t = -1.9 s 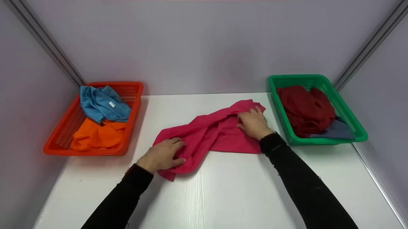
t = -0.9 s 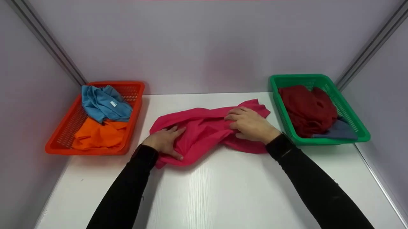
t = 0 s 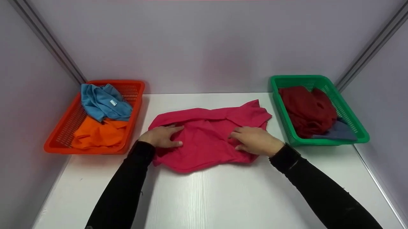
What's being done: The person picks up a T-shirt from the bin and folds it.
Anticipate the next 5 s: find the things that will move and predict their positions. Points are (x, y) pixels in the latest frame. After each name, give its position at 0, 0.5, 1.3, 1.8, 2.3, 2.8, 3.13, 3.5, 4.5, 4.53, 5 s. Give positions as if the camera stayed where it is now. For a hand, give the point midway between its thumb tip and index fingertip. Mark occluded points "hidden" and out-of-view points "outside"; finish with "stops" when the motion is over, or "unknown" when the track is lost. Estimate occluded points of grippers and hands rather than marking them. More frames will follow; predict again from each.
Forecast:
pink T-shirt: (208, 136) (207, 133) (208, 130) (208, 129) (209, 133) (211, 136) (213, 138) (213, 139) (215, 162) stops
right hand: (233, 149) (230, 138) (237, 140) (244, 130) (253, 174) (237, 172) (233, 142) (234, 143) (240, 168) stops

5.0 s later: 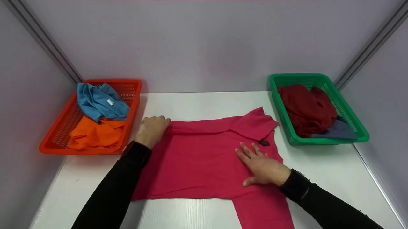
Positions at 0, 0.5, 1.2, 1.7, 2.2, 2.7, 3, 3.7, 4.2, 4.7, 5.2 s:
pink T-shirt: (214, 162) (214, 157) (213, 157) (214, 157) (214, 157) (215, 156) (214, 153) (215, 153) (215, 150) (214, 148) (213, 142)
left hand: (161, 126) (159, 102) (156, 108) (180, 131) (180, 132) (180, 131) (180, 131) (180, 131) (180, 129) (178, 130) (178, 139)
right hand: (239, 168) (239, 168) (239, 168) (239, 166) (242, 135) (252, 110) (253, 87) (242, 114) (240, 114) (240, 119) (235, 131)

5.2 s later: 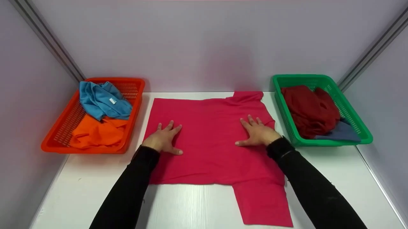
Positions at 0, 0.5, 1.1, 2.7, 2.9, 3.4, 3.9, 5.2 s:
pink T-shirt: (215, 142) (215, 138) (216, 138) (213, 132) (212, 127) (213, 128) (214, 131) (213, 131)
left hand: (180, 139) (179, 136) (163, 164) (158, 158) (158, 148) (155, 144) (157, 141) (164, 142)
right hand: (238, 131) (240, 129) (250, 173) (256, 157) (260, 148) (265, 136) (261, 133) (245, 141)

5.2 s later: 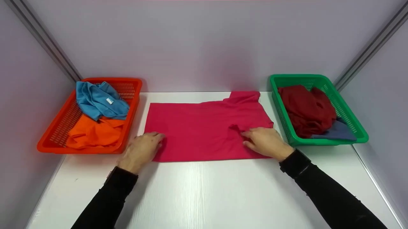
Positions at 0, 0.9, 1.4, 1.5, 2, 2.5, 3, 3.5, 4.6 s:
pink T-shirt: (210, 131) (210, 132) (211, 140) (211, 143) (213, 153) (213, 153) (212, 154) (213, 153) (215, 139)
left hand: (161, 142) (183, 129) (184, 138) (184, 141) (184, 152) (178, 136) (170, 125) (170, 125) (167, 107)

